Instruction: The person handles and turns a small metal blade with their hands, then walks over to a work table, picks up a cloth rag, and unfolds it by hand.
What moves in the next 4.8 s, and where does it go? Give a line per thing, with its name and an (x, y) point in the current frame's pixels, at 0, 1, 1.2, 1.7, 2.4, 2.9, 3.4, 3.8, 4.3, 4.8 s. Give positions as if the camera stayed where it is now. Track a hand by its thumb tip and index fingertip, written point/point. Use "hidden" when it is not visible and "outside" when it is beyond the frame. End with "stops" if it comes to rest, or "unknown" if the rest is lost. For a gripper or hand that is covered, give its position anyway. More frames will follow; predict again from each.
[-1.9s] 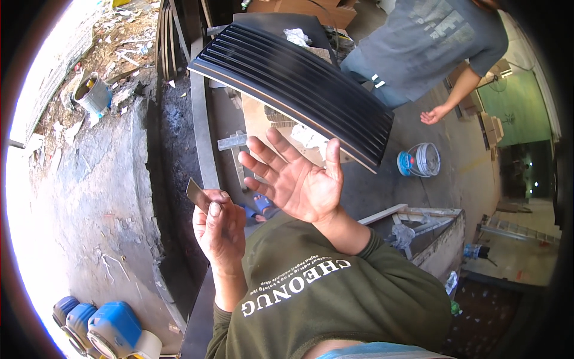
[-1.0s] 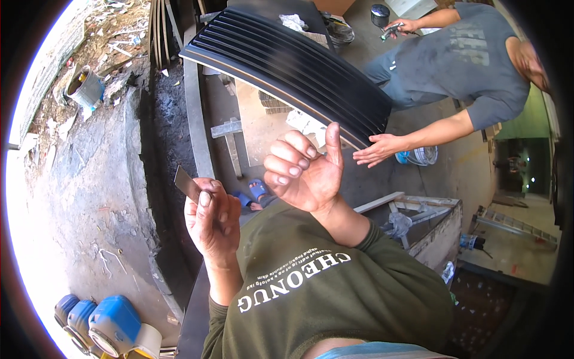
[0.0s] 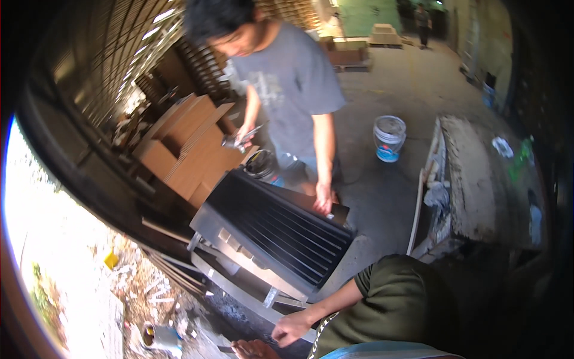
small flat metal blade: (227, 349) hidden hidden hidden hidden (360, 306) (366, 287) (369, 279) (336, 319) (331, 330)
left hand: (239, 349)/(236, 343) (290, 306)/(296, 302) (349, 299)/(351, 295) (347, 341)/(346, 343) (359, 303)/(348, 296) (368, 312)/(345, 307) (370, 304)/(364, 309) (356, 327)/(354, 321) (310, 348)/(322, 346) (296, 351)/(311, 358)
right hand: (281, 346)/(288, 340) (382, 304)/(381, 298) (384, 305)/(383, 300) (406, 283)/(407, 280) (382, 290)/(377, 292) (366, 307)/(362, 307) (371, 291)/(365, 292) (375, 290)/(368, 299) (345, 329)/(340, 332) (335, 341)/(324, 338)

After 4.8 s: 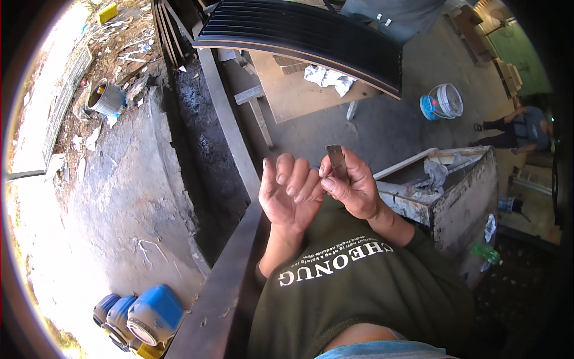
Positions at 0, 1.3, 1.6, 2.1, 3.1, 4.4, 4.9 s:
small flat metal blade: (337, 163) (343, 157) (352, 145) (330, 136) (274, 166) (281, 159) (262, 154)
left hand: (265, 158)/(280, 182) (242, 167)/(284, 185) (261, 161)/(286, 188) (328, 171)/(316, 159) (294, 166)/(301, 179) (312, 171)/(298, 160) (264, 162)/(278, 183)
right hand: (327, 181)/(321, 166) (331, 176)/(328, 166) (352, 159)/(345, 166) (337, 145)/(319, 154) (355, 146)/(354, 144) (322, 160)/(335, 151) (303, 176)/(298, 166)

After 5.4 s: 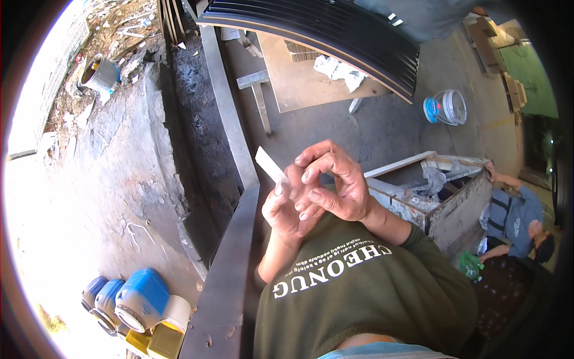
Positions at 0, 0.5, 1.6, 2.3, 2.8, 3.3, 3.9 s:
small flat metal blade: (271, 167) (273, 170) (269, 190) (394, 204) (427, 207) (446, 246) (420, 235)
left hand: (274, 189)/(287, 197) (277, 184)/(292, 197) (288, 224)/(284, 219) (264, 141)/(258, 147) (428, 217)/(426, 208) (442, 253)/(440, 252) (423, 245)/(414, 237)
right hand: (313, 192)/(312, 180) (313, 192)/(312, 178) (379, 157)/(368, 164) (400, 200)/(404, 210) (422, 236)/(424, 236) (434, 256)/(433, 250) (408, 252)/(407, 246)

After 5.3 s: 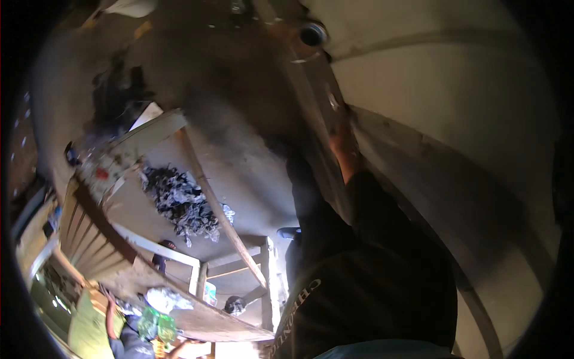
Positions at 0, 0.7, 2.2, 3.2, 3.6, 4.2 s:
dark stained grey rag: (152, 305) (152, 305) (152, 305) (199, 334) (243, 353) (263, 339)
left hand: (168, 302)/(161, 309) (268, 303)/(270, 300) (244, 335)/(233, 329) (207, 348)/(203, 344) outside (267, 347)/(270, 349)
right hand: (330, 123)/(337, 114) (270, 296)/(267, 291) (135, 279)/(124, 279) (186, 338)/(193, 335) outside/(235, 353) (257, 347)/(263, 348)

